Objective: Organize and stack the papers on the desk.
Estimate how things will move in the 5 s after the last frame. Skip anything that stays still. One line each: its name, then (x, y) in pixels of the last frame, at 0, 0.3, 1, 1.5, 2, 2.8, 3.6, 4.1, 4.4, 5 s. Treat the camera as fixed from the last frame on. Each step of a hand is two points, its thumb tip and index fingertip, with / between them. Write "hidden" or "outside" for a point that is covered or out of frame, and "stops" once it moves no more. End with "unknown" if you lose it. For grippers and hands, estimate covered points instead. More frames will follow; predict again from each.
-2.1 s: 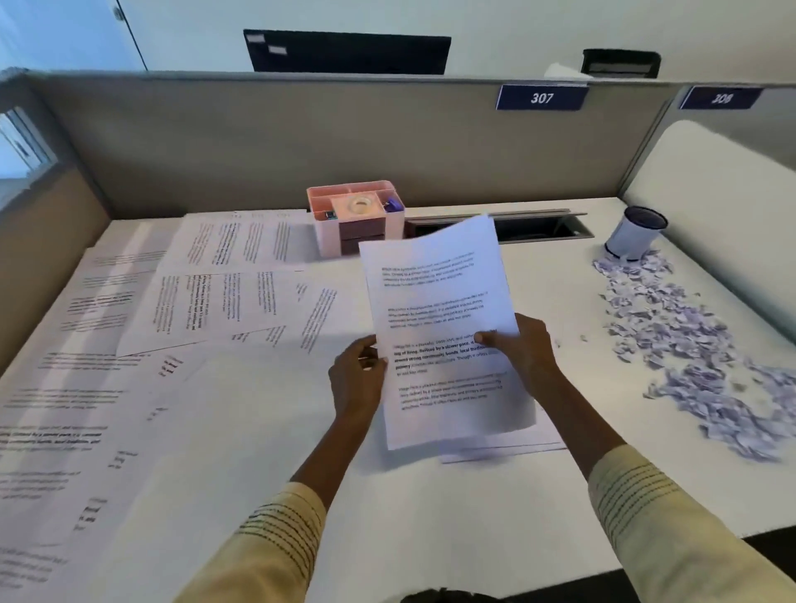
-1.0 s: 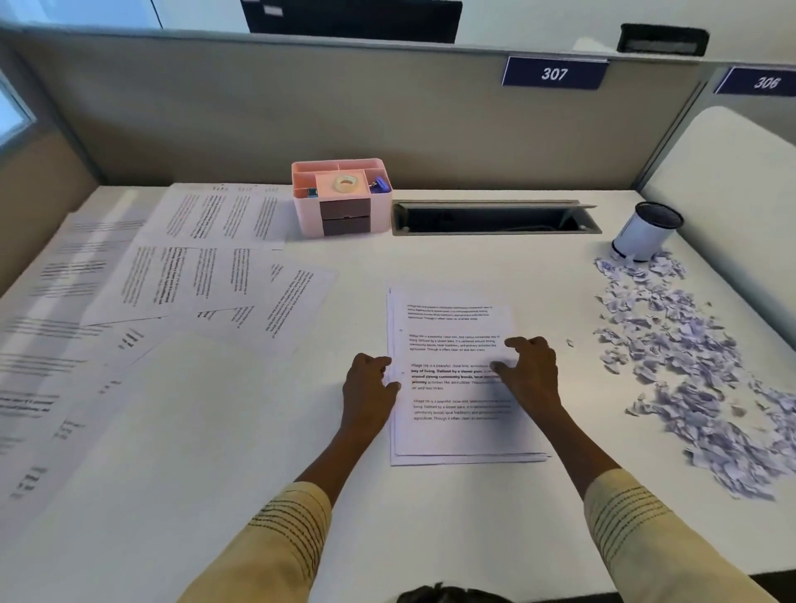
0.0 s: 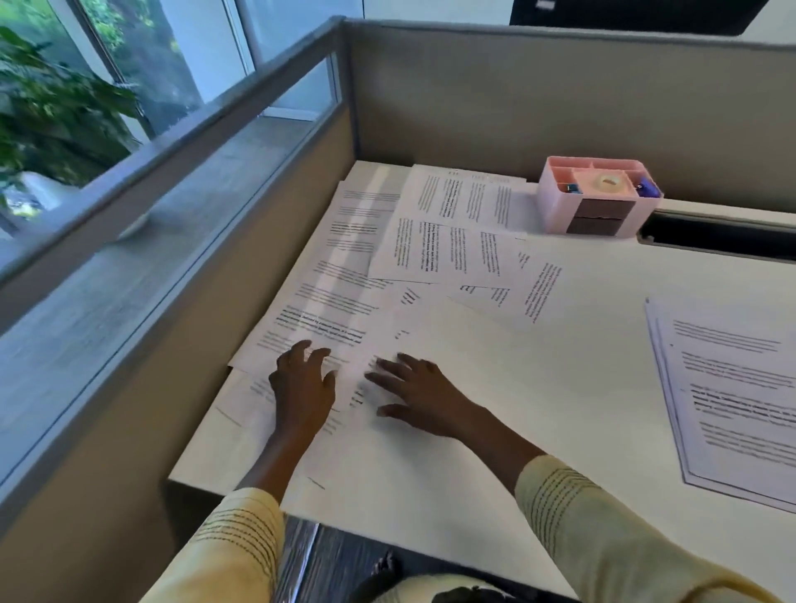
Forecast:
bundle of printed sheets: (330, 342) (355, 350) (400, 378) (407, 385) (401, 371) (395, 338) (380, 314) (418, 334) (419, 354) (457, 367)
left hand: (332, 367)/(325, 347) (351, 380)/(326, 345) (343, 364)/(288, 325) (361, 365)/(323, 321) (354, 352)/(321, 319) (355, 310)/(346, 278) (345, 296)/(329, 279) (367, 298)/(354, 287) (371, 330)/(355, 314) (414, 373)/(379, 327)
right hand: (378, 408)/(372, 372) (407, 402)/(402, 378) (464, 375)/(510, 346) (488, 375)/(491, 338) (455, 383)/(487, 356) (503, 362)/(541, 346) (488, 338)/(529, 334) (491, 342)/(513, 324) (528, 333)/(584, 325) (554, 359)/(580, 347)

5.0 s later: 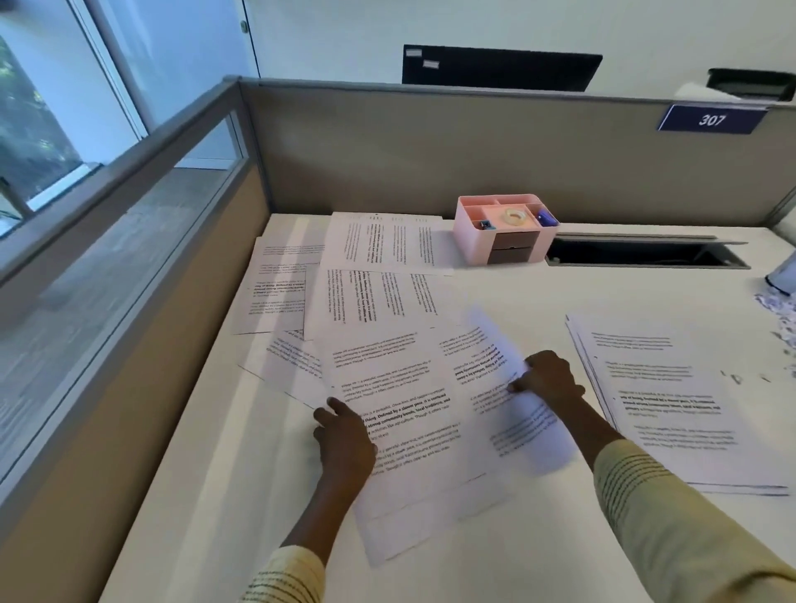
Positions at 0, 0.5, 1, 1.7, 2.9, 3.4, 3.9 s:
bundle of printed sheets: (410, 410) (447, 416) (464, 419) (453, 435) (457, 419) (497, 367) (548, 244)
left hand: (373, 439)/(326, 396) (408, 445)/(359, 415) (391, 430)/(366, 397) (391, 417)/(353, 383) (414, 411)/(395, 403) (439, 386)/(422, 374) (476, 305)/(454, 290)
right hand: (504, 392)/(525, 376) (579, 245)/(564, 247) (471, 236)/(471, 240) (417, 405)/(380, 406) (478, 400)/(512, 367) (516, 344)/(534, 351) (589, 278)/(587, 261)

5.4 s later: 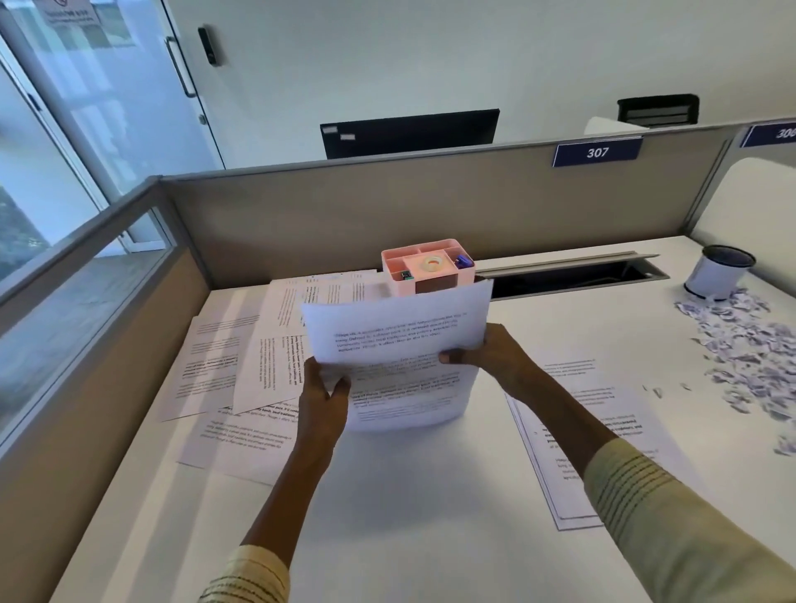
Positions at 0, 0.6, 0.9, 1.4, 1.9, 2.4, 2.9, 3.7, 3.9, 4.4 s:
bundle of printed sheets: (398, 357) (436, 341) (543, 394) (579, 437) (578, 438) (598, 424) stops
bundle of printed sheets: (271, 367) (271, 367) (271, 367) (271, 367) (271, 367) (271, 367) (291, 357) (305, 402) (313, 419) (323, 433)
left hand: (347, 377)/(335, 353) (393, 372)/(392, 370) (491, 396)/(483, 378) (533, 422)/(524, 415) (515, 419)/(499, 404) (363, 418)/(358, 406) (269, 420)/(232, 386) (239, 439)/(216, 395) (249, 448)/(228, 414) (296, 445)/(276, 410)
right hand: (440, 354)/(440, 331) (494, 340)/(499, 336) (586, 374)/(599, 380) (620, 413)/(633, 395) (616, 410)/(622, 394) (416, 402)/(415, 384) (310, 363)/(311, 338) (320, 435)/(329, 386) (340, 458)/(345, 418) (410, 439)/(411, 424)

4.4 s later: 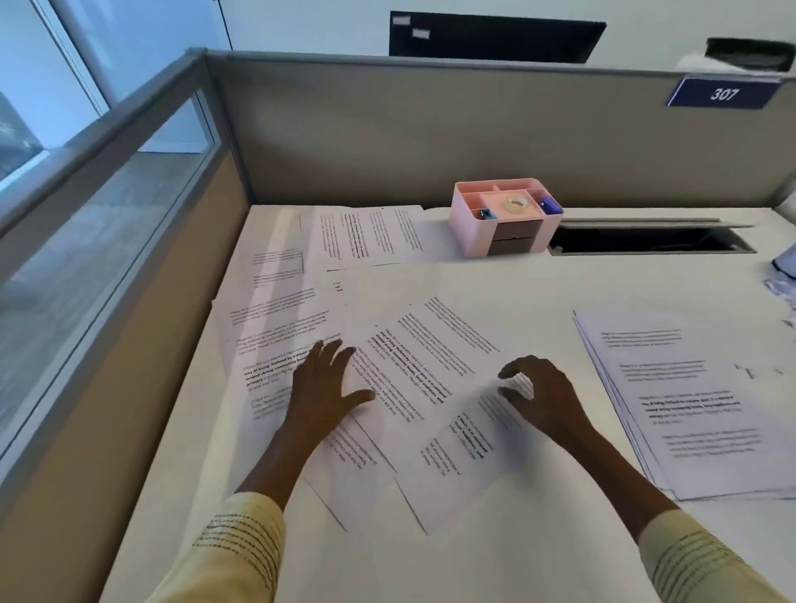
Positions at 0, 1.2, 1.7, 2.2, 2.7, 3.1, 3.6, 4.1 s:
bundle of printed sheets: (410, 379) (383, 388) (393, 404) (389, 403) (394, 408) (396, 402) (404, 400) (432, 397)
left hand: (383, 389)/(351, 348) (353, 399)/(321, 357) (370, 413)/(346, 355) (327, 374)/(278, 369) (365, 396)/(327, 365) (363, 378)/(332, 343) (350, 351)/(325, 341) (349, 423)/(312, 374)
right hand: (501, 395)/(502, 380) (506, 396)/(533, 375) (463, 382)/(436, 364) (471, 400)/(538, 362) (458, 336)/(466, 363) (418, 362)/(440, 345) (441, 358)/(458, 344) (467, 359)/(480, 345)

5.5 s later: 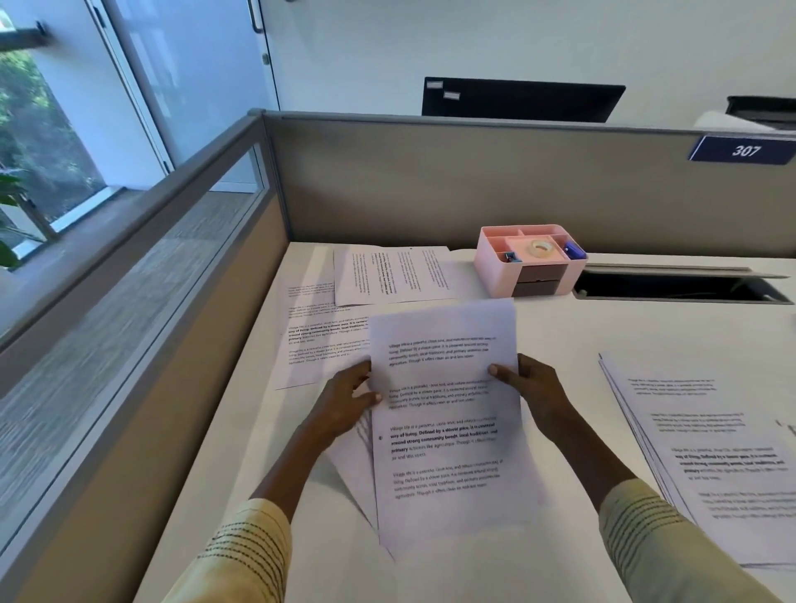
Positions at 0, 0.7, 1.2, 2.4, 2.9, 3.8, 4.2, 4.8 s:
bundle of printed sheets: (450, 425) (461, 394) (429, 368) (414, 326) (440, 309) (628, 442) (614, 454) (665, 437)
left hand: (380, 394)/(379, 363) (342, 347)/(344, 332) (369, 374)/(369, 350) (348, 370)/(357, 365) (405, 362)/(405, 356) (657, 442)/(643, 431) (646, 455)/(629, 440) (556, 425)/(549, 414)
right hand: (489, 370)/(490, 360) (523, 346)/(519, 342) (498, 339)/(483, 342) (462, 349)/(465, 335) (522, 337)/(527, 342) (754, 434)/(765, 429) (747, 446)/(760, 421) (611, 406)/(611, 390)

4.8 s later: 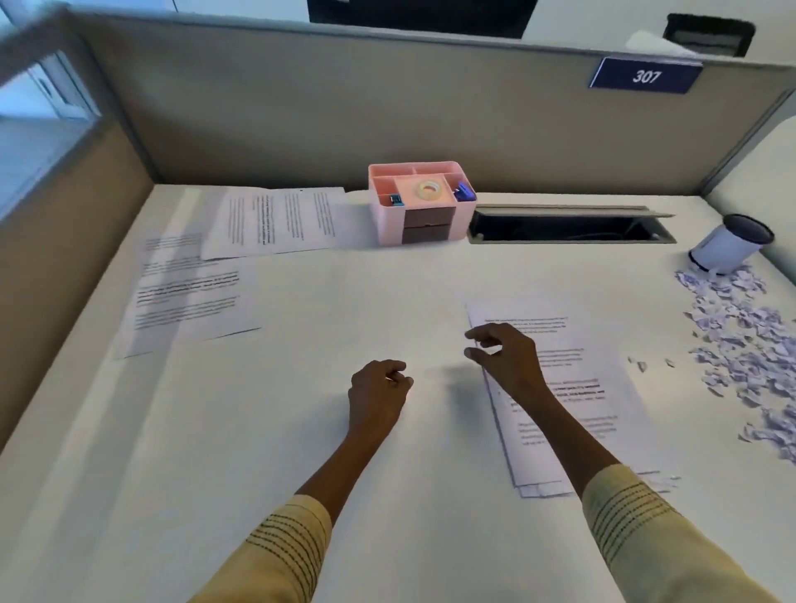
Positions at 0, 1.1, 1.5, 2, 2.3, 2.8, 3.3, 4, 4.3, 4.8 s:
bundle of printed sheets: (274, 221) (233, 242) (213, 287) (206, 325) (224, 329) (348, 229) (513, 266) (554, 390) (547, 388) (538, 393)
left hand: (408, 379)/(405, 368) (194, 318)/(179, 303) (129, 299)/(101, 298) (162, 340)/(135, 332) (172, 336)/(166, 320) (277, 265)/(283, 254) (467, 301)/(457, 285) (515, 386)/(483, 379) (524, 378)/(491, 377) (511, 390)/(475, 374)
right hand: (467, 356)/(468, 340) (224, 263)/(238, 242) (235, 323)/(246, 304) (247, 373)/(246, 346) (267, 353)/(276, 336) (416, 259)/(419, 251) (578, 272)/(570, 264) (592, 367)/(614, 365) (577, 381)/(612, 366) (563, 363)/(595, 358)

